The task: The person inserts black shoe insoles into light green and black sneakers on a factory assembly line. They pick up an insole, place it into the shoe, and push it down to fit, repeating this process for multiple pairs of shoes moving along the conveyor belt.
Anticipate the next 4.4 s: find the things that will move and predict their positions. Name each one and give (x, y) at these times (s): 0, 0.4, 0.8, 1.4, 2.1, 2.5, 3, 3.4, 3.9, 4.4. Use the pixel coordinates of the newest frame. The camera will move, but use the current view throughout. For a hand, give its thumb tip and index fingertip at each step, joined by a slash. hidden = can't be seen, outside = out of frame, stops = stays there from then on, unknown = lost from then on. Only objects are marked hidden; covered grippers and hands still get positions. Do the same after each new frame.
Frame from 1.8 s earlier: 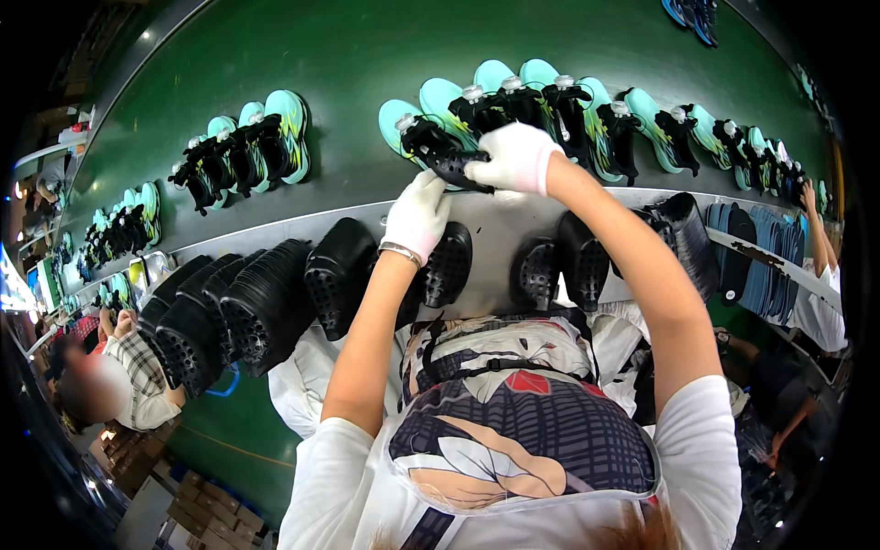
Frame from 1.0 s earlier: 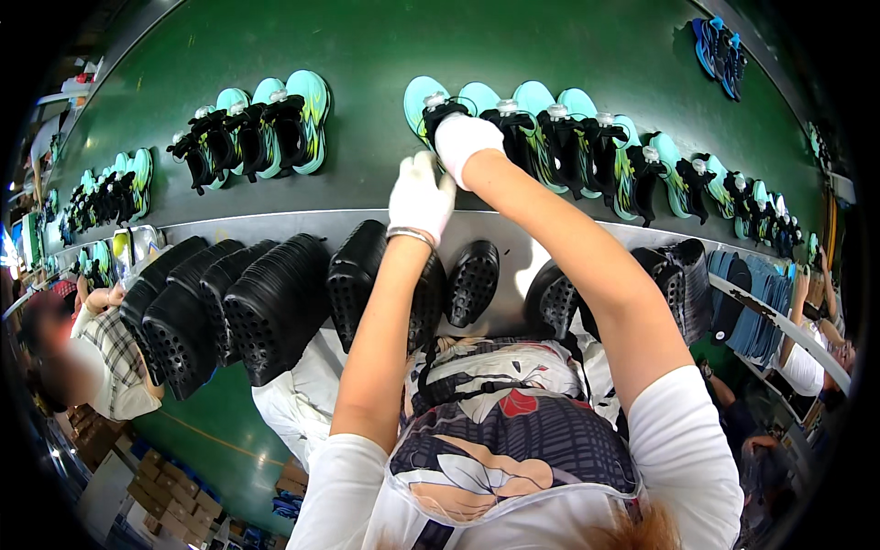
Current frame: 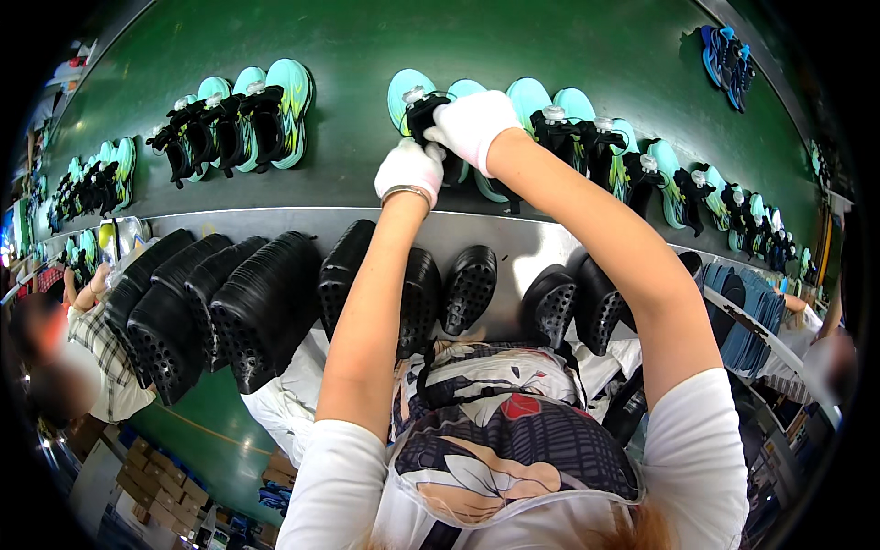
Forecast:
light green and black sneaker: (419, 117) (418, 122) (402, 104) (361, 118) stops
light green and black sneaker: (478, 131) (478, 131) (478, 131) (479, 145) (540, 118) (525, 120) stops
black perforated shoe insert: hidden hidden hidden hidden (613, 297) (605, 294) (599, 320) (578, 268) (558, 204) (542, 136)
left hand: (433, 143)/(414, 157) (427, 144)/(415, 162) (408, 141)/(398, 148) (476, 170)/(441, 161) (544, 140)/(515, 117) (523, 194)/(504, 166) (606, 290)/(605, 285) (598, 255)/(590, 237) (564, 189)/(560, 183) (542, 186)/(542, 159)
right hand: (447, 139)/(455, 137) (431, 135)/(444, 129) (421, 128)/(434, 124) (618, 208)/(618, 200) (607, 350)/(621, 331) (589, 344)/(607, 328) (609, 378)/(631, 356) (598, 318)/(608, 292) (580, 231)/(585, 232) (556, 146)/(573, 154)

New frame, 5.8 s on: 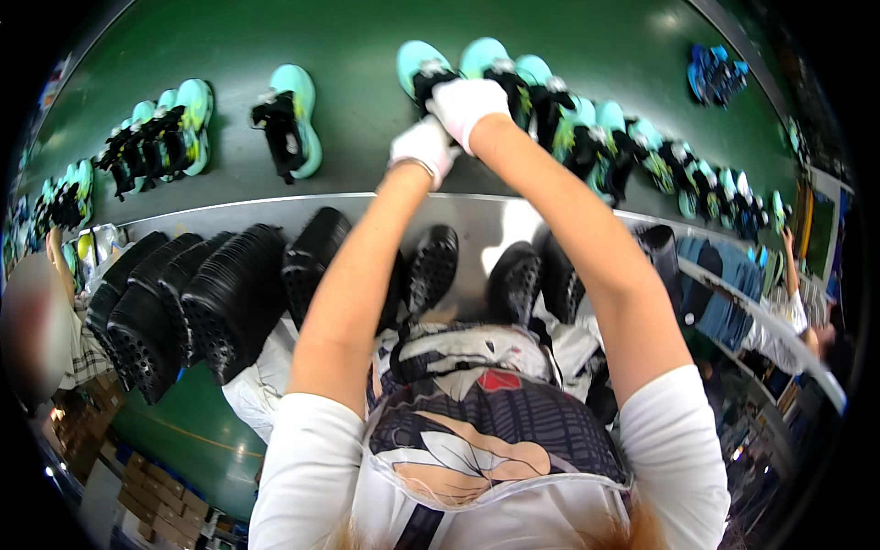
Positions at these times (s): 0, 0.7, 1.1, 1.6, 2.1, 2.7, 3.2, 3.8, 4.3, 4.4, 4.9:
light green and black sneaker: (429, 82) (340, 120) stops
light green and black sneaker: (492, 76) (492, 76) (492, 76) (492, 76) (492, 76) (492, 76) (492, 76) (445, 77) (443, 73) (439, 79) (435, 76)
black perforated shoe insert: hidden (513, 275) (507, 267) (525, 276) (534, 259) (476, 218) (491, 173) (460, 93) hidden hidden hidden
left hand: (458, 141)/(443, 132) (476, 205)/(470, 190) (495, 240)/(487, 226) (541, 233)/(521, 228) (542, 250)/(546, 204) (485, 198)/(479, 170) (461, 118)/(467, 131) (477, 136)/(466, 129) (476, 139)/(464, 135) (470, 137)/(459, 134) (464, 141)/(455, 131)
right hand: (434, 111)/(446, 109) (516, 303)/(515, 274) (511, 292)/(516, 271) (547, 289)/(560, 275) (545, 259)/(553, 219) (485, 260)/(483, 214) (498, 203)/(524, 198) (477, 104)/(489, 104) (473, 106)/(484, 107) (467, 103)/(471, 104) (467, 111)/(460, 104)

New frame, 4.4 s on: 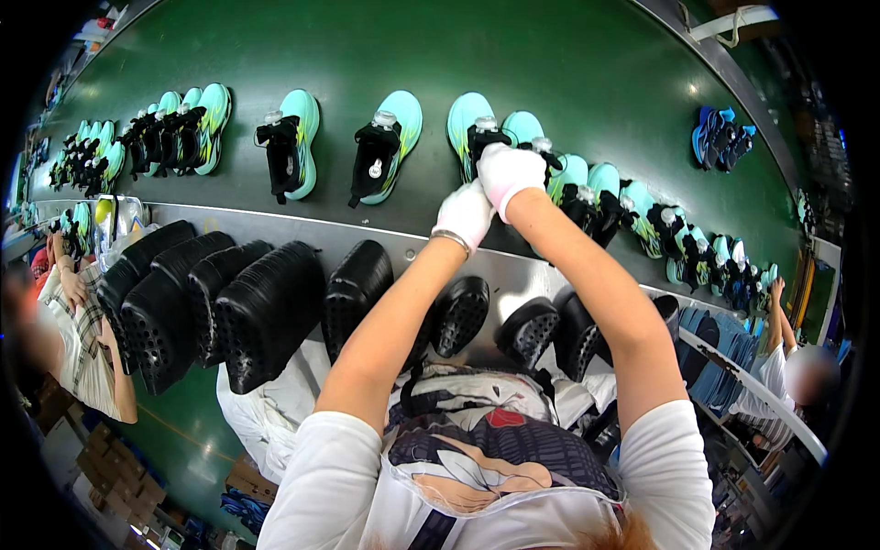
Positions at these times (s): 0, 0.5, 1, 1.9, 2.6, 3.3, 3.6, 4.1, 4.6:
light green and black sneaker: (476, 137) (473, 133) (472, 136) (454, 140) (428, 134) (403, 129) stops
black perforated shoe insert: hidden hidden hidden hidden hidden (598, 333) (600, 340) (583, 347) (580, 320)
left hand: (494, 196)/(484, 192) (488, 199)/(482, 189) (487, 197)/(482, 189) (458, 158)/(437, 164) (426, 148)/(401, 156) (540, 321)/(531, 307) (553, 335)/(544, 323) (587, 314)/(598, 312) (579, 291)/(585, 287)
right hand: (497, 164)/(501, 165) (496, 171)/(491, 164) (485, 158)/(486, 156) (466, 159)/(476, 156) (508, 202)/(508, 186) (581, 381)/(597, 368) (589, 384)/(603, 374) (592, 388)/(608, 365) (580, 364)/(605, 340)

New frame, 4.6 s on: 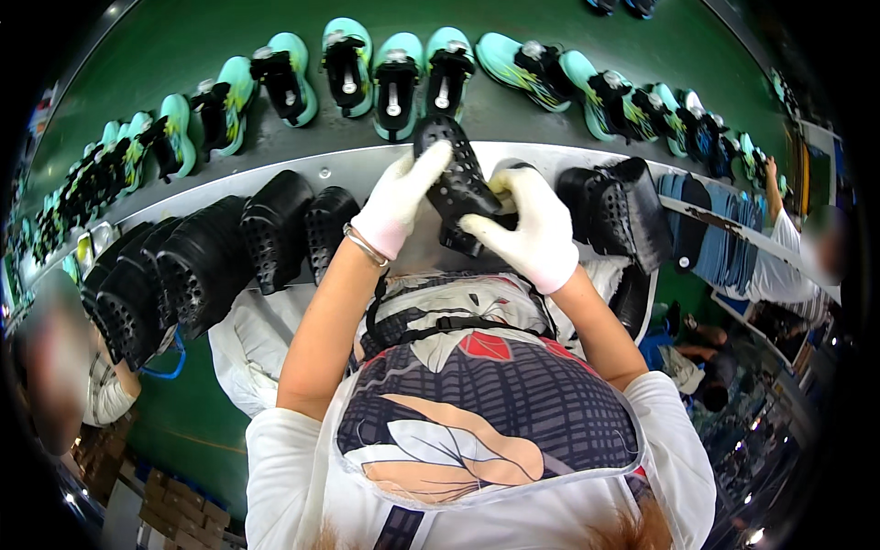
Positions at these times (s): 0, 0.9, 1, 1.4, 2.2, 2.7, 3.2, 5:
light green and black sneaker: (348, 66) (348, 66) (348, 66) (348, 66) (322, 57) (328, 63) (330, 59) (299, 73)
light green and black sneaker: (397, 87) (397, 87) (397, 87) (397, 87) (397, 87) (397, 87) (397, 87) (468, 70)
black perforated shoe insert: (457, 176) (555, 225) (543, 221) (533, 206) (342, 105) (332, 68) hidden hidden
left hand: (435, 143)/(462, 145) (517, 204)/(508, 189) (510, 204)/(500, 185) (515, 164)/(513, 156) (322, 75)/(320, 89) (328, 79)/(321, 84) (327, 78)/(320, 81) (464, 192)/(458, 173)
right hand: (472, 225)/(499, 193) (558, 258)/(564, 252) (549, 256)/(559, 248) (542, 251)/(562, 228) (364, 113)/(392, 123) (341, 70)/(365, 68) (344, 84)/(343, 82) (503, 104)/(489, 99)

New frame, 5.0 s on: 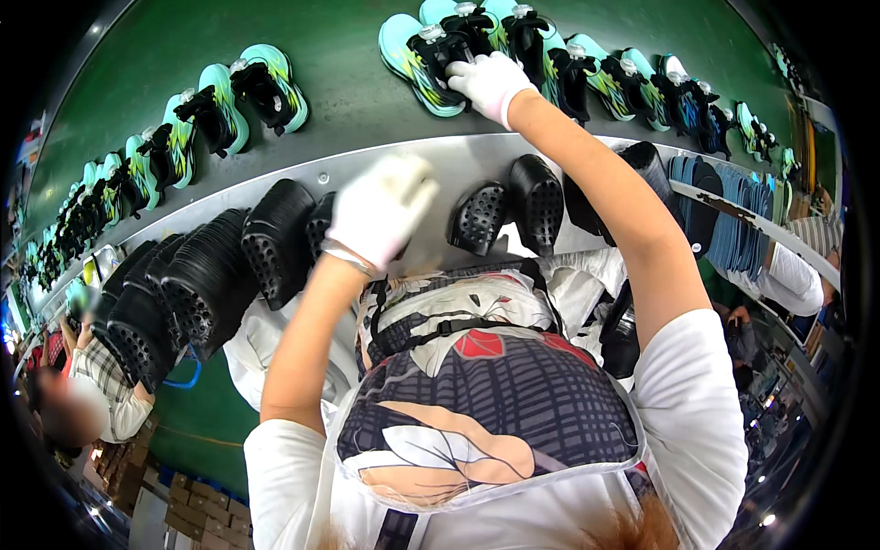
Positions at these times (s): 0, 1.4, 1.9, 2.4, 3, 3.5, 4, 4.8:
light green and black sneaker: (419, 65) (402, 82) (402, 82) (402, 82) (394, 83) (390, 72) (384, 75) (369, 77)
black perforated shoe insert: (536, 201) (553, 215) (508, 186) (433, 204) (421, 94) hidden hidden hidden
left hand: (423, 198)/(415, 179) (489, 251)/(481, 211) (491, 200)/(450, 139) (403, 141)/(418, 156) (397, 91)/(381, 100) (398, 112)/(391, 113) (439, 124)/(426, 122) (431, 122)/(412, 118)
right hand: (461, 94)/(446, 90) (557, 197)/(556, 188) (541, 178)/(506, 173) (448, 235)/(470, 209) (433, 104)/(463, 102) (415, 95)/(418, 92) (417, 92)/(419, 91) (379, 92)/(393, 89)

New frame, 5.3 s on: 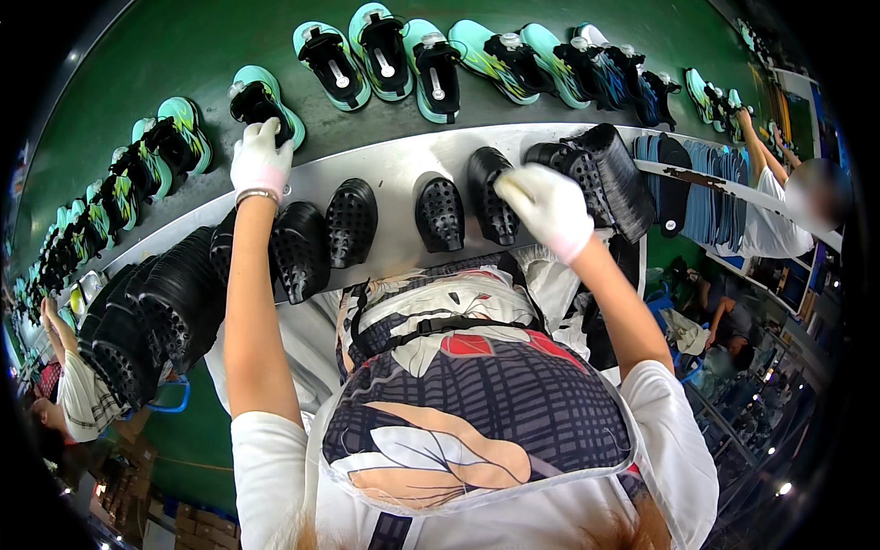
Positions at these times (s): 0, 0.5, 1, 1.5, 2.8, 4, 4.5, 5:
light green and black sneaker: (267, 107) (245, 112) stops
light green and black sneaker: (331, 65) (331, 65) (331, 65) (331, 65) (307, 61) (301, 65) (292, 66) (280, 68)
black perforated shoe insert: (491, 192) (496, 192) (495, 189) (376, 161) hidden hidden hidden hidden
left hand: (290, 141)/(276, 123) (377, 176)/(368, 154) (446, 187)/(453, 173) (384, 153)/(384, 140) (344, 111)/(334, 104) (303, 85)/(283, 88) (301, 82)/(289, 92) (294, 83)/(265, 60)
right hand: (500, 190)/(503, 187) (507, 246)/(516, 227) (515, 246)/(530, 225) (402, 199)/(412, 163) (323, 93)/(319, 83) (320, 72)/(329, 62) (313, 73)/(317, 69) (304, 75)/(305, 74)

